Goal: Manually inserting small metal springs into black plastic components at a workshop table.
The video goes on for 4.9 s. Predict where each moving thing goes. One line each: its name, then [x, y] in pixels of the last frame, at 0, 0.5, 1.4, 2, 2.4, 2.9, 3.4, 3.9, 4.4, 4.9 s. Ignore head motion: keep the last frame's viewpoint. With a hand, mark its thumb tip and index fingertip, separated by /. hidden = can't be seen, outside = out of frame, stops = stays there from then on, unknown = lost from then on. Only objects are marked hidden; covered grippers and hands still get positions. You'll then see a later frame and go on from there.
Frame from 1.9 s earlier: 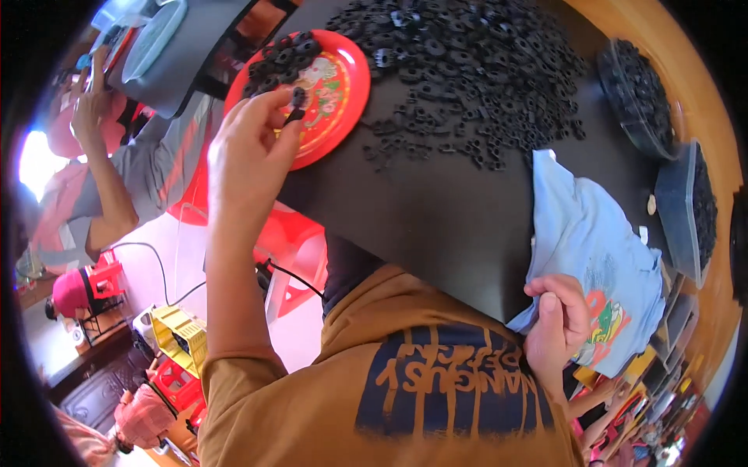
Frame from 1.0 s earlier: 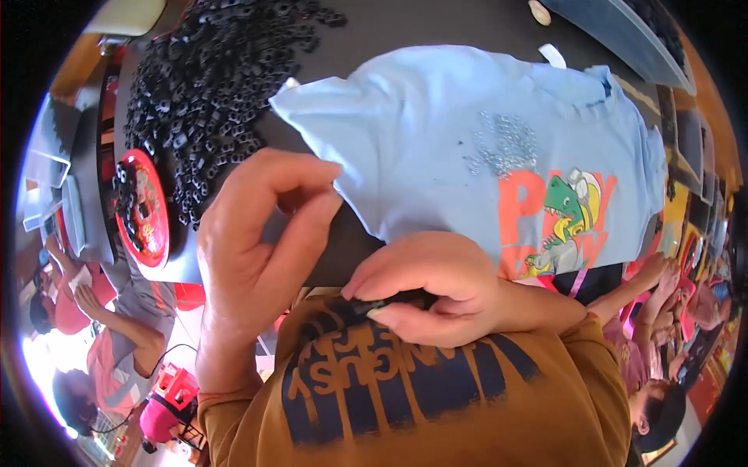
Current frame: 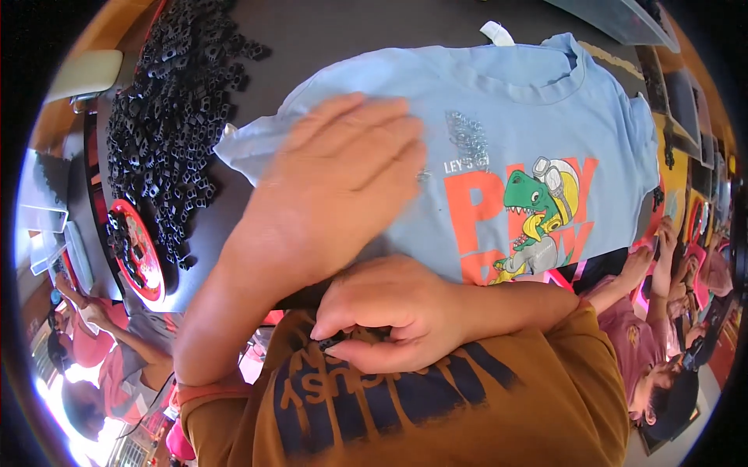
black plastic cord-lock housing: [328, 342] [324, 337] [330, 331] [349, 277] [335, 287] [332, 280] [340, 274] [348, 268] [343, 271] [338, 274]
small metal spring: hidden hidden hidden [304, 242] [313, 300] [322, 285] [337, 276] [351, 268] [347, 270] [341, 273]
bunch of small metal springs: [450, 142] [427, 148] stops
left hand: [383, 195]/[421, 145] [344, 150]/[349, 123] [380, 132]/[383, 116] [274, 253]/[271, 232] [295, 309]/[290, 295] [297, 292]/[298, 283] [323, 317]/[310, 285] [196, 259]/[184, 240] [190, 237]/[180, 224] [200, 245]/[190, 243]
right hand: [341, 346]/[326, 338] [339, 343]/[317, 330] [337, 341]/[314, 325] [346, 302]/[320, 268] [339, 294]/[309, 277] [338, 287]/[318, 270] [353, 286]/[338, 269] [351, 284]/[339, 264] [351, 288]/[334, 265] [346, 291]/[326, 268]

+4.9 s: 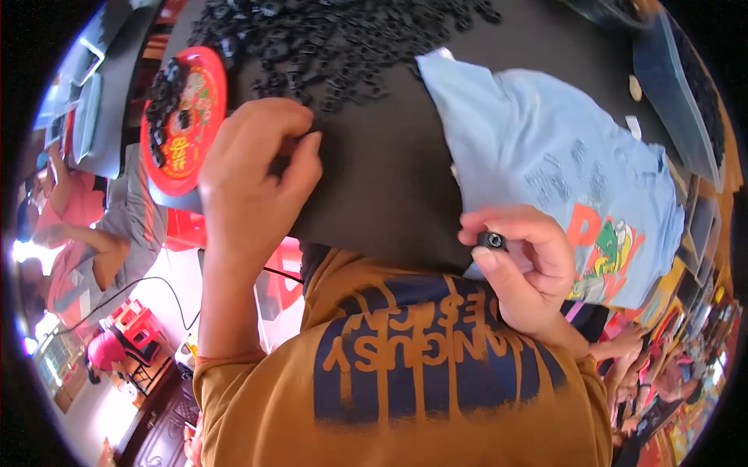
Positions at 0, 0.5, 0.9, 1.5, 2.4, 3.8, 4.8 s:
black plastic cord-lock housing: [491, 241] [481, 257] [487, 254] [487, 243] hidden hidden hidden
black plastic cord-lock housing: [183, 119] [183, 119] [183, 119] [183, 119] [183, 119] [183, 119] [404, 244]
small black plastic plunger: hidden [485, 256] [486, 253] [479, 234] hidden hidden hidden
left hand: [306, 142]/[304, 131] [461, 270]/[487, 245] [464, 258]/[484, 238] [455, 241]/[482, 224] [463, 254]/[502, 241] [206, 181]/[197, 168] [380, 247]/[377, 194]
right hand: [479, 261]/[492, 230] [473, 265]/[488, 232] [476, 271]/[491, 247] [474, 260]/[486, 242] [481, 266]/[485, 252] [498, 254]/[490, 236] [475, 275]/[464, 223]

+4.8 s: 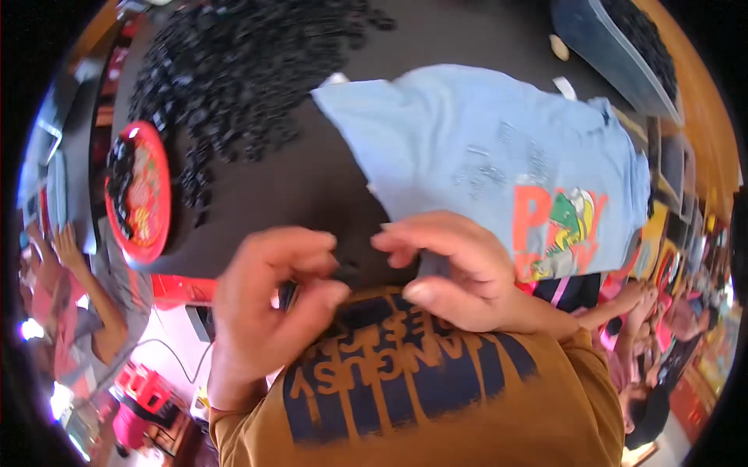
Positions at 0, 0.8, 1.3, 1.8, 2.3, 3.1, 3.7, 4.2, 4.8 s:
black plastic cord-lock housing: [342, 269] [471, 230] [470, 245] [443, 261] [437, 260] [427, 257] [425, 260] [421, 265] [440, 250]
small metal spring: hidden hidden [432, 226] hidden hidden [427, 255] hidden hidden hidden
small black plastic plunger: hidden hidden hidden [199, 222] [199, 222] [292, 240] [413, 262] [413, 263] hidden
left hand: [322, 276]/[305, 229] [455, 155]/[466, 143] [406, 232]/[423, 210] [401, 266]/[432, 247] [403, 299]/[419, 264] [231, 236]/[224, 217] [389, 279]/[406, 250] [381, 277]/[393, 258] [404, 264]/[433, 234]
right hand: [415, 283]/[392, 238] [471, 248]/[466, 219] [455, 261]/[465, 225] [421, 273]/[420, 242] [419, 269]/[412, 240] [418, 272]/[418, 242] [423, 279]/[418, 248] [419, 278]/[417, 252] [433, 266]/[431, 240]

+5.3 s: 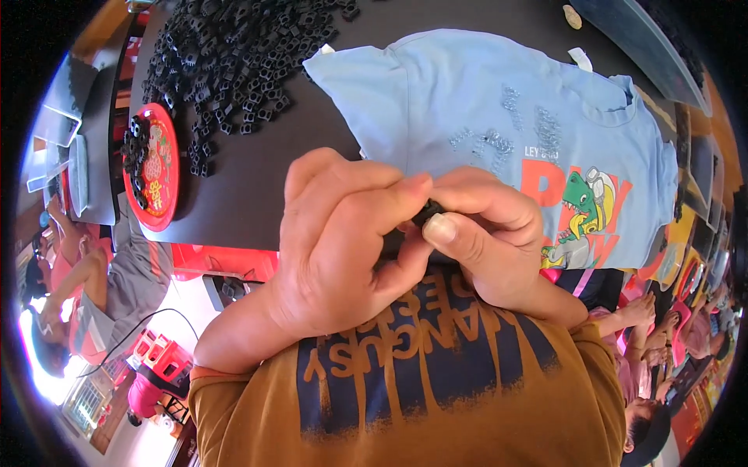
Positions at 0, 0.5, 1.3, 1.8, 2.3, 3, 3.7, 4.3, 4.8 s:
black plastic cord-lock housing: [429, 212] [441, 239] [450, 132] hidden hidden hidden hidden hidden hidden
bunch of small black plastic plungers: hidden hidden hidden hidden [249, 97] [229, 119] [264, 116] stops
bunch of black plastic housings: [136, 152] [136, 152] [136, 152] [136, 152] [136, 152] [136, 152] [136, 152] [136, 152] [136, 134]
left hand: [405, 221]/[422, 188] [429, 233]/[435, 205] [449, 164]/[461, 100] outside [203, 165]/[191, 151] [218, 145]/[185, 120] [257, 147]/[199, 114] [137, 158]/[137, 148] [134, 143]/[117, 132]
right hand: [435, 232]/[422, 212] [457, 227]/[436, 220] [473, 215]/[440, 211] [475, 211]/[440, 212] [443, 235]/[415, 228] [442, 235]/[416, 224] [433, 233]/[411, 217] [441, 220]/[419, 208] [439, 225]/[420, 210]

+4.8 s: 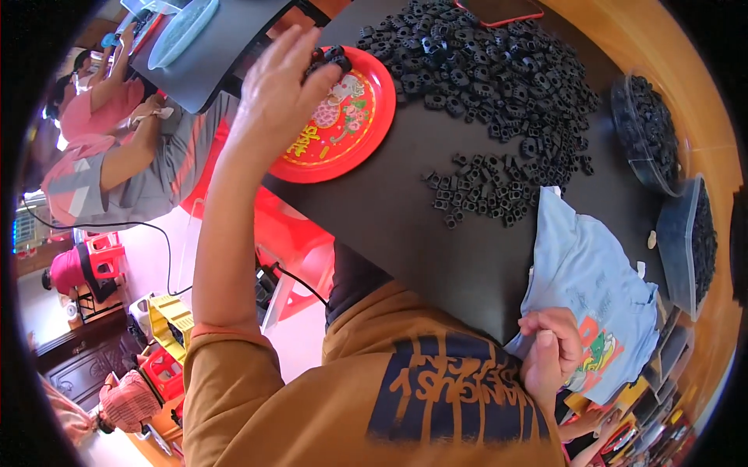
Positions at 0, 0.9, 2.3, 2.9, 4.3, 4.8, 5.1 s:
black plastic cord-lock housing: hidden hidden [547, 350] [558, 335] [536, 331] stops
small metal spring: hidden hidden hidden [559, 282] [537, 332] stops
bunch of black plastic housings: [325, 63] [337, 104] [329, 107] stops
left hand: [328, 72]/[312, 40] [327, 73]/[328, 58] [547, 286]/[563, 280] [549, 283]/[555, 275] [411, 180]/[426, 161] [444, 231]/[457, 209] [511, 317]/[528, 317]
right hand: [545, 334]/[538, 319] [546, 332]/[539, 319] [534, 359]/[557, 337] [543, 348]/[562, 324] [519, 340]/[534, 322] [517, 338]/[536, 317] [519, 339]/[540, 319]

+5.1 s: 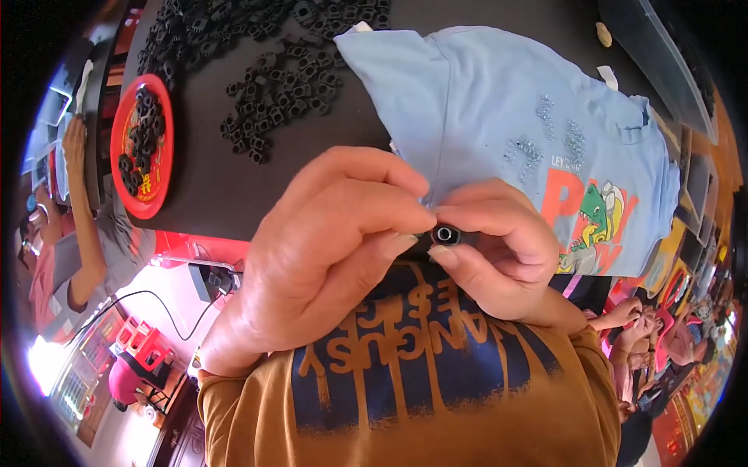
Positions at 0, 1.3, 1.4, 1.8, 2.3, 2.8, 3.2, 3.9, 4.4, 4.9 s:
black plastic cord-lock housing: [445, 235] [446, 241] [446, 242] [445, 239] [444, 243] [440, 245] [436, 248] [432, 233] [459, 228] outside
left hand: [378, 232]/[403, 222] [415, 249]/[436, 220] [413, 248]/[434, 218] [404, 253]/[421, 218] [402, 244]/[417, 217] [412, 245]/[424, 222] [394, 251]/[432, 222] [406, 238]/[442, 208] [437, 232]/[450, 205] [468, 21]/outside
right hand: [433, 251]/[439, 213] [438, 262]/[444, 231] [439, 261]/[445, 230] [441, 262]/[444, 226] [440, 265]/[443, 228] [432, 264]/[441, 233] [431, 266]/[437, 238] [435, 252]/[437, 230] [446, 247]/[451, 222] [465, 244]/[454, 210]

